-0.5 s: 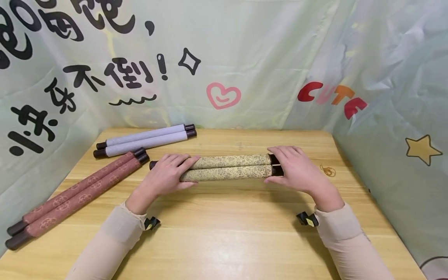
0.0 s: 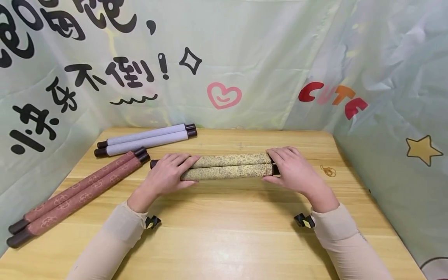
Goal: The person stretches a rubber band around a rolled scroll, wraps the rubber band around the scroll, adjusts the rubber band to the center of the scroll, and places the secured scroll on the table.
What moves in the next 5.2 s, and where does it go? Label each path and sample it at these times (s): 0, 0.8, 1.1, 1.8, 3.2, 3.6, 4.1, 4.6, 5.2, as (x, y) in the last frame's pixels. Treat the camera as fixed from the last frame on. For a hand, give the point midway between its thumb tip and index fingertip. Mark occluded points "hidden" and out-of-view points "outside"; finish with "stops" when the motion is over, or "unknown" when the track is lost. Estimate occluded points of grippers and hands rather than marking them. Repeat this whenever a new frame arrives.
right hand: (268, 165) (263, 173) (268, 169) (263, 169) (264, 170) (255, 174) (261, 172) (260, 171) (255, 174)

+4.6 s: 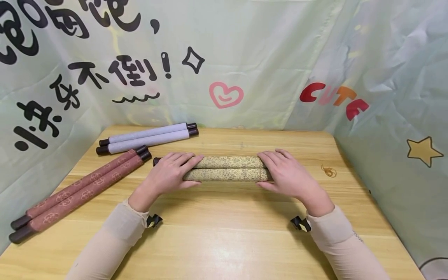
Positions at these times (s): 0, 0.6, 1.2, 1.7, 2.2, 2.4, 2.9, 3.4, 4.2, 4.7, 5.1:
right hand: (262, 170) (257, 173) (251, 177) (256, 174) (260, 171) (259, 171) (253, 176) (255, 174) (251, 173) (246, 179) (253, 174)

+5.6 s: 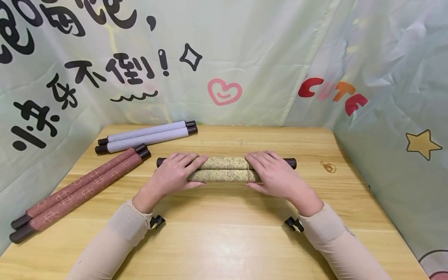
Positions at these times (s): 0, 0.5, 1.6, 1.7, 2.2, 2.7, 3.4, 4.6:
tan rubber band: (248, 171) hidden (245, 172) (244, 174) (243, 173) (242, 173) (242, 175) (238, 173)
right hand: (250, 171) (243, 176) (246, 172) (244, 174) (240, 178) (246, 173) (242, 175) (240, 174)

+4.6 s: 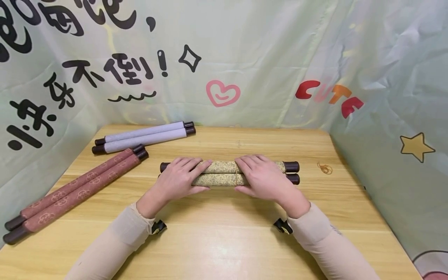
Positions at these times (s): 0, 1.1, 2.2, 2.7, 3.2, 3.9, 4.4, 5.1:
yellow-green patterned scroll: (229, 173) (228, 172) (228, 170) (226, 165) (226, 160) (225, 154) stops
tan rubber band: (236, 173) (231, 172) (229, 170) (228, 165) (227, 160) (227, 154) stops
left hand: (213, 176) (212, 175) (212, 174) (212, 167) (212, 162) (213, 155) stops
right hand: (238, 174) (246, 175) (253, 173) (250, 167) (248, 161) (246, 155) (245, 154) unknown

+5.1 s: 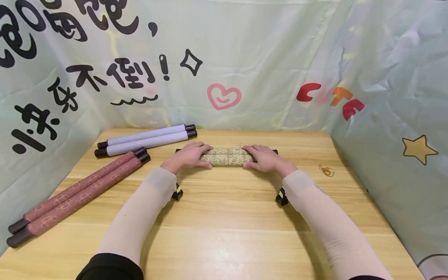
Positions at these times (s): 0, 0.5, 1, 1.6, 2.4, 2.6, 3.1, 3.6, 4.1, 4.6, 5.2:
tan rubber band: (327, 171) (327, 171) (327, 171) (328, 171) (329, 170) (329, 170) (327, 171) (326, 168) (319, 163) (306, 160) (275, 157)
left hand: (216, 157) (215, 157) (216, 156) (216, 156) (216, 155) (217, 154) (222, 152) (229, 153) (242, 154) (257, 156) (266, 156)

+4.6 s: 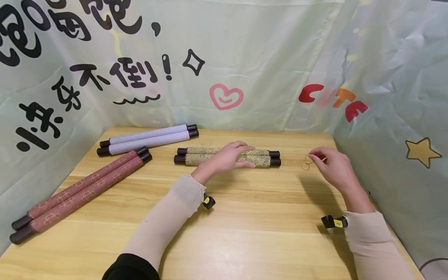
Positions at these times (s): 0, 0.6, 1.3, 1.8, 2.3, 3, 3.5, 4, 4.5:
tan rubber band: (308, 161) (277, 158) (264, 155) (258, 162) (259, 163) (265, 151) (265, 147) (264, 147) (264, 151)
left hand: (259, 156) (268, 157) (270, 158) (269, 163) (267, 165) (261, 158) (255, 154) (251, 154) (256, 157)
right hand: (315, 157) (287, 151) (267, 152) (264, 153) (268, 151) (278, 146) (288, 141) (288, 141) (278, 145)

